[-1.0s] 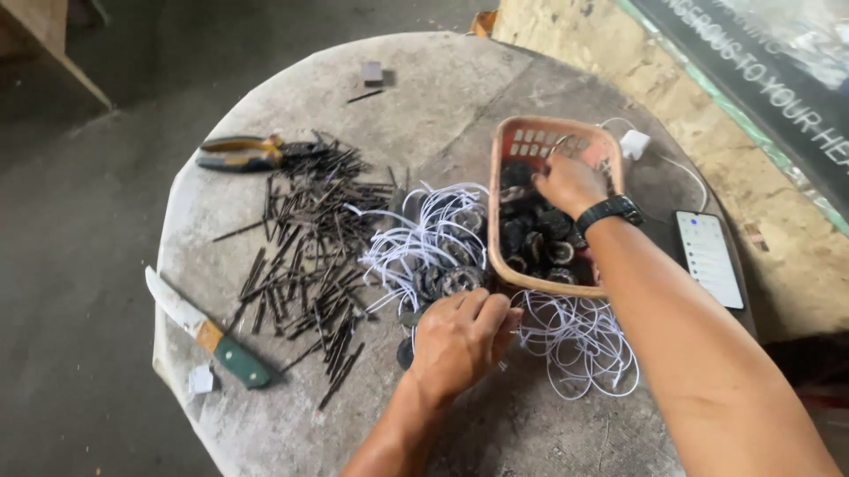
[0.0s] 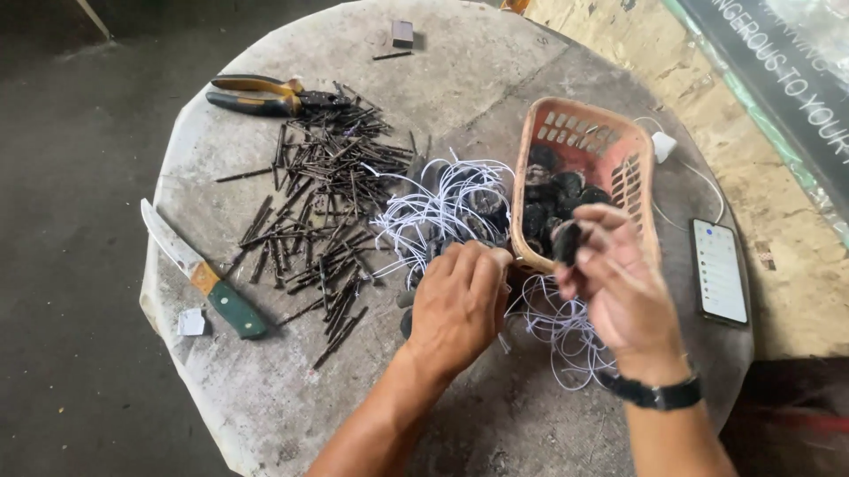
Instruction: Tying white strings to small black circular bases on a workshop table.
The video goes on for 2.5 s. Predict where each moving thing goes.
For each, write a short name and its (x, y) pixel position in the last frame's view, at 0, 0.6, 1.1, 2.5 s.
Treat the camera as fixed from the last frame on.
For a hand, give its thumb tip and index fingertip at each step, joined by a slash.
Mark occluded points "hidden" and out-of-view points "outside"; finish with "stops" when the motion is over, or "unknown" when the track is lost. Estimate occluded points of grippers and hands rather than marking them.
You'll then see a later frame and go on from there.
small black circular base: (566, 242) (544, 256) (544, 262) (510, 244)
white string: (504, 341) (506, 340) (533, 271) (524, 288)
left hand: (496, 271)/(503, 261) (516, 276)/(521, 259) (523, 276)/(514, 278) (500, 260)/(503, 248)
right hand: (581, 249)/(578, 214) (557, 267)/(535, 244) (544, 284)/(554, 271) (640, 263)/(648, 260)

